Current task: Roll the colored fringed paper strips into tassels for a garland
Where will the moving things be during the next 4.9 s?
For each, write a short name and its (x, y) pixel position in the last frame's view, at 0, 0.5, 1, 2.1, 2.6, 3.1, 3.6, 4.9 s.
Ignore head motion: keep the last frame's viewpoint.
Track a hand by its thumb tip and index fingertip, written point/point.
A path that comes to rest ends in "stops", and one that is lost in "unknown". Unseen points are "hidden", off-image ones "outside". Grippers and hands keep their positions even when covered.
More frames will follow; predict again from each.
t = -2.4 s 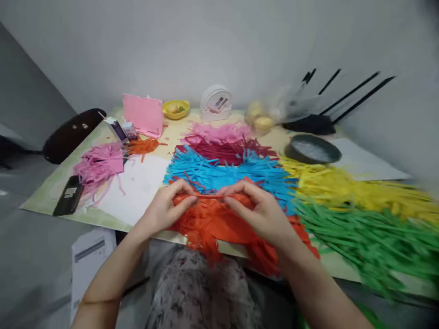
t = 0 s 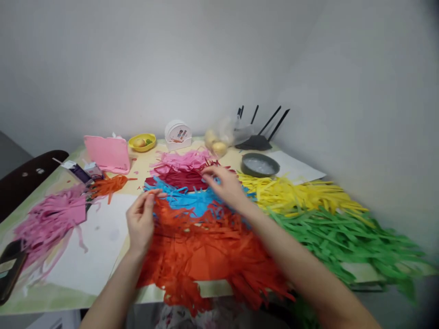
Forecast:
orange fringed paper strip: (160, 218) (155, 218) (159, 223) (175, 255) (179, 258) (178, 259) (170, 266) (86, 245)
left hand: (153, 195)/(159, 192) (151, 196)/(153, 206) (157, 204)/(159, 201) (164, 243)/(169, 244) (171, 246)/(174, 241) (172, 250)/(170, 244) (159, 253)/(161, 253) (200, 225)/(200, 218)
right hand: (207, 176)/(204, 174) (247, 157)/(247, 155) (252, 149)/(250, 146) (169, 241)/(166, 240) (173, 239)/(175, 239) (171, 244)/(172, 243) (168, 246)/(168, 249) (212, 221)/(212, 222)

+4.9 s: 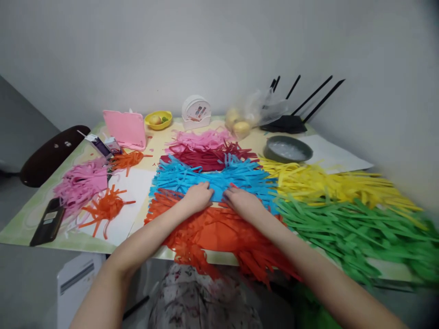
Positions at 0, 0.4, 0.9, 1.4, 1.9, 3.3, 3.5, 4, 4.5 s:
blue fringed paper strip: (217, 183) (218, 184) (217, 185) (216, 184) (216, 185) (138, 109) (142, 142) (183, 196) (193, 194)
left hand: (211, 202)/(212, 196) (212, 200)/(211, 197) (213, 198)/(212, 195) (212, 193)/(212, 193) (211, 192)/(211, 193) (113, 113)/(113, 111) (137, 157)/(137, 159) (159, 205)/(170, 191) (160, 193)/(176, 186)
right hand: (224, 200)/(224, 201) (225, 196)/(225, 200) (224, 194)/(225, 195) (221, 190)/(224, 192) (222, 188)/(224, 191) (215, 202)/(214, 202) (202, 201)/(199, 188) (213, 197)/(188, 182) (234, 194)/(204, 191)

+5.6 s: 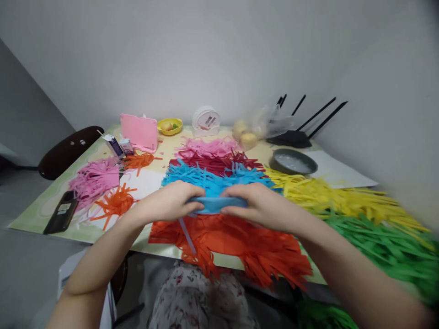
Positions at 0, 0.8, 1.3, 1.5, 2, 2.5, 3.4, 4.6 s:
left hand: (202, 206)/(193, 210) (191, 204)/(188, 209) (197, 210)/(190, 214) (179, 209)/(189, 195) (204, 207)/(202, 215) (194, 206)/(191, 213) (202, 211)/(207, 213) (202, 204)/(211, 204)
right hand: (224, 208)/(223, 203) (237, 209)/(234, 219) (231, 208)/(227, 201) (236, 205)/(233, 209) (228, 210)/(227, 214) (228, 213)/(221, 216) (223, 212)/(220, 211) (209, 215)/(207, 217)

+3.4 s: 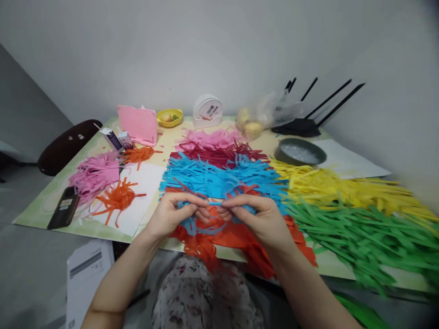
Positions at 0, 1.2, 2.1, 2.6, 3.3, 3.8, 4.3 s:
blue fringed paper strip: (215, 204) (211, 205) (203, 164) (198, 169) (203, 193) (191, 206) (197, 212)
left hand: (203, 207)/(208, 209) (203, 200)/(212, 199) (179, 156)/(176, 162) (187, 166)/(185, 168) (200, 188)/(202, 191) (192, 204)/(194, 206) (201, 208)/(199, 204)
right hand: (225, 208)/(222, 207) (211, 211)/(208, 213) (288, 135)/(289, 132) (284, 150)/(286, 147) (212, 186)/(212, 188) (196, 201)/(199, 202) (204, 199)/(206, 200)

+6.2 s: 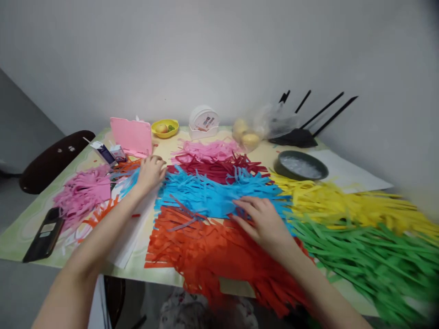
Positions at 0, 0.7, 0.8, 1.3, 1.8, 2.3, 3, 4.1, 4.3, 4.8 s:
blue fringed paper strip: (216, 196) (219, 195) (218, 190) (141, 152) (199, 217) (207, 226) (213, 225) (213, 230) (213, 227) (212, 235)
left hand: (168, 169)/(168, 166) (207, 189)/(209, 185) (199, 182)/(201, 179) (125, 170)/(122, 167) (181, 225)/(184, 223) (178, 223)/(191, 214) (186, 225)/(197, 222) (202, 234)/(194, 239) (201, 231)/(197, 233) (189, 228)/(188, 233)
right hand: (235, 215)/(233, 205) (225, 216)/(216, 207) (220, 220)/(211, 207) (208, 224)/(203, 217) (207, 229)/(196, 211) (234, 227)/(217, 216) (248, 228)/(223, 222) (227, 240)/(224, 231) (227, 231)/(231, 237) (239, 230)/(232, 238)

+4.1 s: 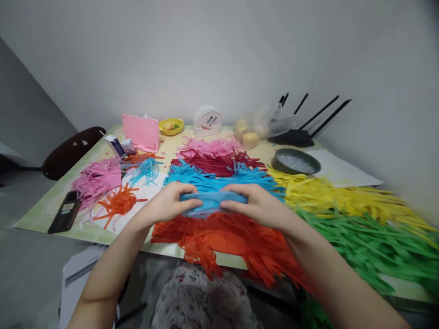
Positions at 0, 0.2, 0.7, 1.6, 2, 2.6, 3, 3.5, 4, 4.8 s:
blue fringed paper strip: (211, 199) (211, 196) (209, 201) (211, 202) (213, 202) (214, 205) (213, 207) (212, 201) (209, 209) (205, 219)
left hand: (202, 202)/(195, 207) (201, 198)/(198, 202) (192, 194)/(191, 200) (203, 200)/(201, 202) (203, 198)/(200, 202) (200, 206)/(204, 205) (209, 209)/(208, 213) (204, 203)/(213, 200) (201, 208)/(206, 209) (194, 214)/(205, 212)
right hand: (221, 205)/(220, 201) (222, 198)/(225, 205) (231, 196)/(225, 204) (223, 204)/(217, 200) (225, 201)/(226, 207) (235, 206)/(226, 209) (224, 211)/(214, 202) (222, 205)/(211, 203) (226, 210)/(213, 214) (204, 224)/(203, 227)

